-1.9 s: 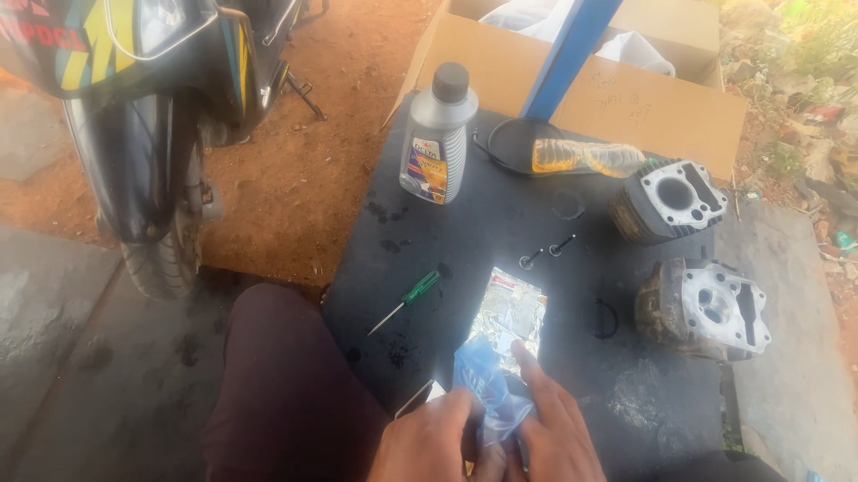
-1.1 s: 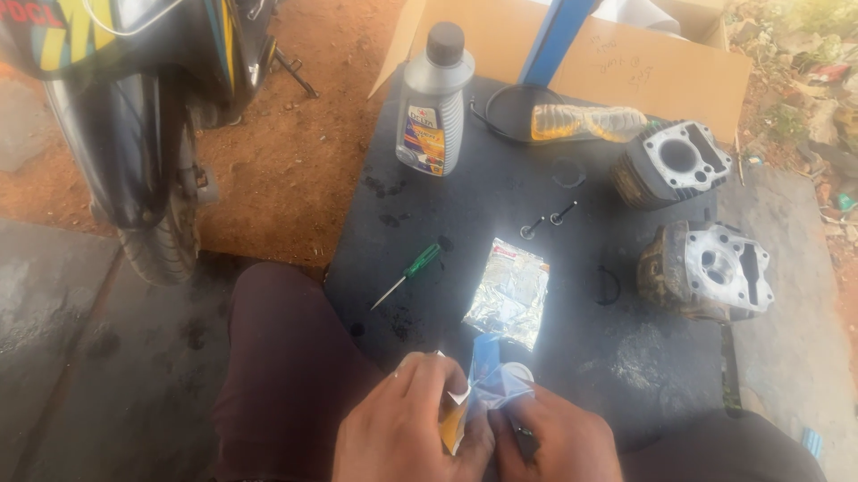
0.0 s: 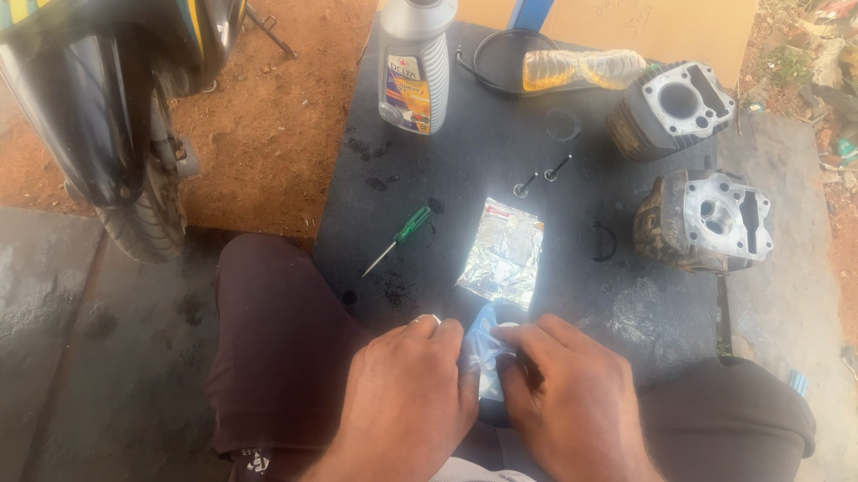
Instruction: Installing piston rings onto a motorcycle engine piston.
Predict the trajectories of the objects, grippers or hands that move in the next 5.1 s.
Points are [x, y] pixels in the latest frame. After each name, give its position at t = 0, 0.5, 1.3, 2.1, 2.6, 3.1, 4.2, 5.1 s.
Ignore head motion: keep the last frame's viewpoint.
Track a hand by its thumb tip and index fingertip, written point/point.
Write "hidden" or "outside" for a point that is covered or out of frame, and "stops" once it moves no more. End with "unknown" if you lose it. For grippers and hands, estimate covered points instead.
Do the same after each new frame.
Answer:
blue plastic bag: [483, 351] [481, 339] [494, 306] [495, 312] [502, 333] [530, 305] hidden hidden
bunch of dark piston rings: hidden hidden hidden hidden hidden [532, 314] [658, 348] [460, 271]
left hand: [469, 356]/[454, 358] [458, 355]/[436, 351] [469, 309]/[451, 329] [512, 364]/[487, 335] [444, 284]/[458, 277] [459, 278]/[462, 270] [581, 373]/[599, 344] [439, 254]/[458, 253]
right hand: [508, 361]/[498, 323] [509, 355]/[524, 335] [688, 451]/[711, 432] [512, 352]/[507, 279] [502, 352]/[499, 303] [573, 334]/[550, 299] [700, 377]/[663, 365] [467, 304]/[453, 282]

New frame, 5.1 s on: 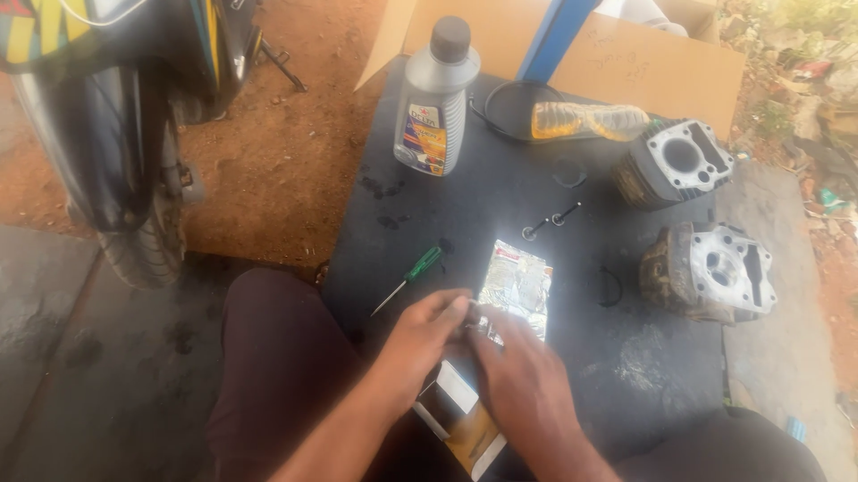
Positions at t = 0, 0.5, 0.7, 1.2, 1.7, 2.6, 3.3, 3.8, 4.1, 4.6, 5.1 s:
silver engine piston: [521, 389] [521, 389] [521, 389] [521, 389] [521, 389] [544, 396] [559, 370] [538, 369] [535, 353] [532, 361] [509, 407]
bunch of dark piston rings: [475, 316] [500, 306] [496, 309] [495, 315] [505, 312] stops
thin bronze piston ring: hidden hidden hidden [520, 321] [585, 329] [663, 367] [697, 341] [637, 371] [602, 388] [614, 395] [602, 362]
left hand: [457, 300]/[473, 298] [485, 296]/[487, 288] [481, 303]/[482, 290] [476, 304]/[477, 293] [515, 344]/[498, 354] [550, 423]/[551, 374] [559, 428]/[545, 317] [551, 428]/[518, 316] [547, 415]/[511, 303] [527, 418]/[509, 306] [497, 452]/[508, 339]
right hand: [485, 353]/[471, 330] [526, 332]/[507, 318] [524, 332]/[505, 318] [534, 320]/[534, 311] [608, 338]/[606, 322] [681, 371]/[672, 354] [722, 414]/[712, 376] [661, 395]/[659, 374] [626, 410]/[624, 390] [644, 443]/[646, 414] [659, 425]/[663, 392]

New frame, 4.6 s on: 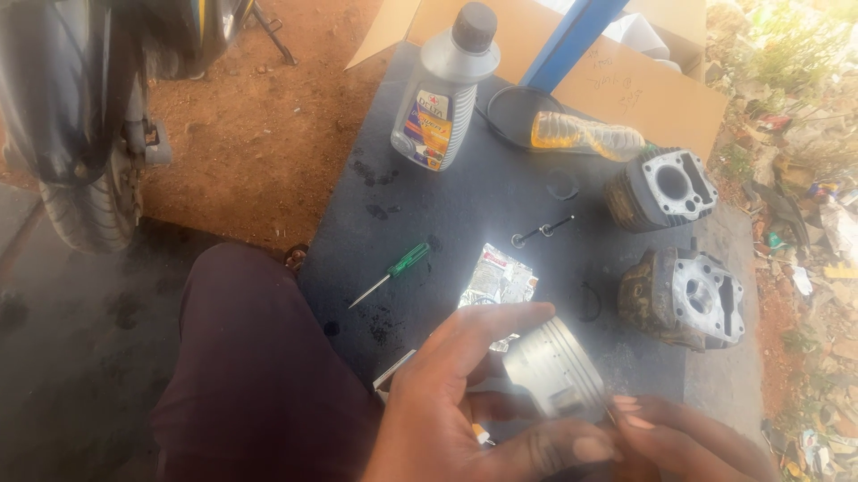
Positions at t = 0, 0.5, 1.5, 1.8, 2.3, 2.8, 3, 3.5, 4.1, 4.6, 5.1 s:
silver engine piston: [555, 370] [545, 417] [564, 475] [566, 470] outside outside [560, 453] [537, 383] [540, 381] [543, 385] [546, 391]
thin bronze piston ring: [610, 406] [607, 374] [583, 416] [573, 389] [544, 419] [566, 366] [607, 368] [574, 395] [568, 374] stops
left hand: [591, 436]/[542, 311] [559, 471]/[554, 348] outside/[593, 461] outside/[600, 433] outside [539, 468]/[565, 429] outside/[583, 418] [553, 412]/[533, 344] [555, 411]/[534, 343] [568, 429]/[536, 337] [572, 442]/[542, 330]
right hand: [638, 454]/[641, 426] [659, 438]/[669, 407] [595, 389]/[593, 375] [643, 391]/[582, 374] [562, 418]/[556, 389] [581, 404]/[583, 371] [600, 404]/[611, 370] [592, 436]/[602, 421] [580, 436]/[585, 421] [587, 435]/[605, 439] [598, 448]/[635, 434]

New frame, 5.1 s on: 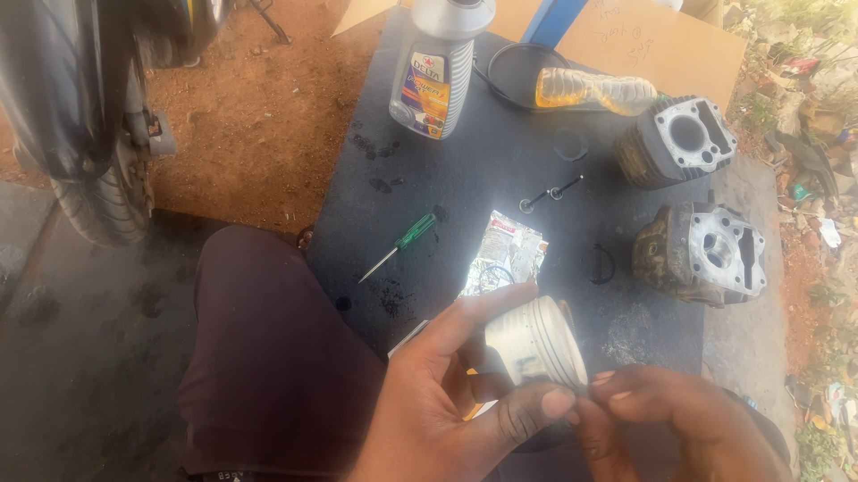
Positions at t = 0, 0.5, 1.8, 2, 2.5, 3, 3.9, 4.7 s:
silver engine piston: [536, 351] [556, 410] [501, 465] [490, 470] outside outside [481, 417] [430, 347]
thin bronze piston ring: [571, 341] [633, 367] hidden hidden hidden hidden hidden hidden
left hand: [561, 398]/[534, 293] [547, 461]/[566, 343] outside/[523, 411] outside/[518, 421] outside/[509, 474] outside/[509, 467] [466, 435]/[490, 385] [416, 351]/[440, 316]
right hand: [599, 411]/[636, 396] [629, 389]/[638, 355] [605, 477]/[595, 441] outside/[593, 453] outside outside [497, 465]/[508, 379] [482, 313]/[483, 309]

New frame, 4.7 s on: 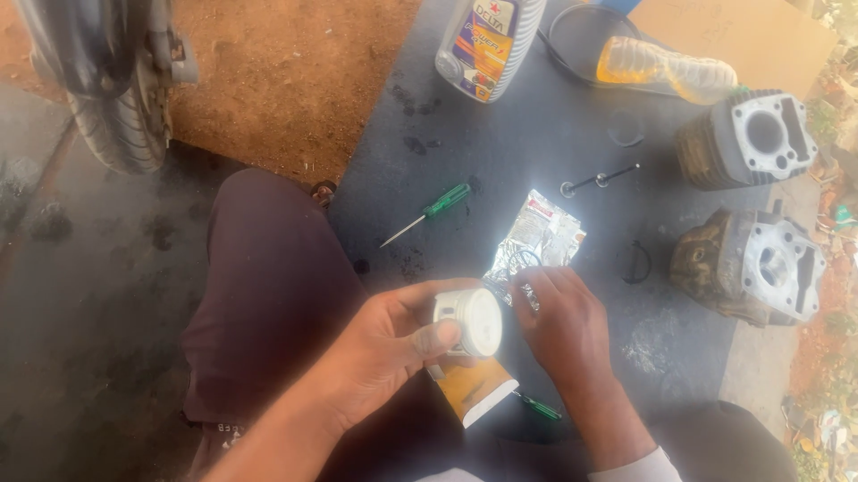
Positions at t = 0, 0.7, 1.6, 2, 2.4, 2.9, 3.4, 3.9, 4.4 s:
silver engine piston: [468, 323] [486, 355] [480, 347] [481, 356] [492, 362] [486, 351] [494, 365] [491, 386] [490, 396]
bunch of dark piston rings: [523, 266] [533, 319] [538, 269] stops
thin dark piston ring: hidden hidden hidden [537, 306] [522, 318] [526, 319] [529, 331] [537, 360] [532, 368]
left hand: [455, 327]/[479, 290] [475, 363]/[508, 315] [476, 364]/[501, 309] [472, 368]/[497, 327] [487, 381]/[515, 327] [486, 370]/[507, 316] [492, 386]/[516, 330] [475, 388]/[516, 345] [467, 395]/[513, 364]
right hand: [517, 290]/[520, 286] [570, 332]/[598, 320] [552, 304]/[545, 304] [571, 302]/[588, 304] [550, 320]/[568, 322] [555, 317]/[556, 305] [544, 313]/[545, 306] [545, 326]/[541, 317] [534, 341]/[533, 335]

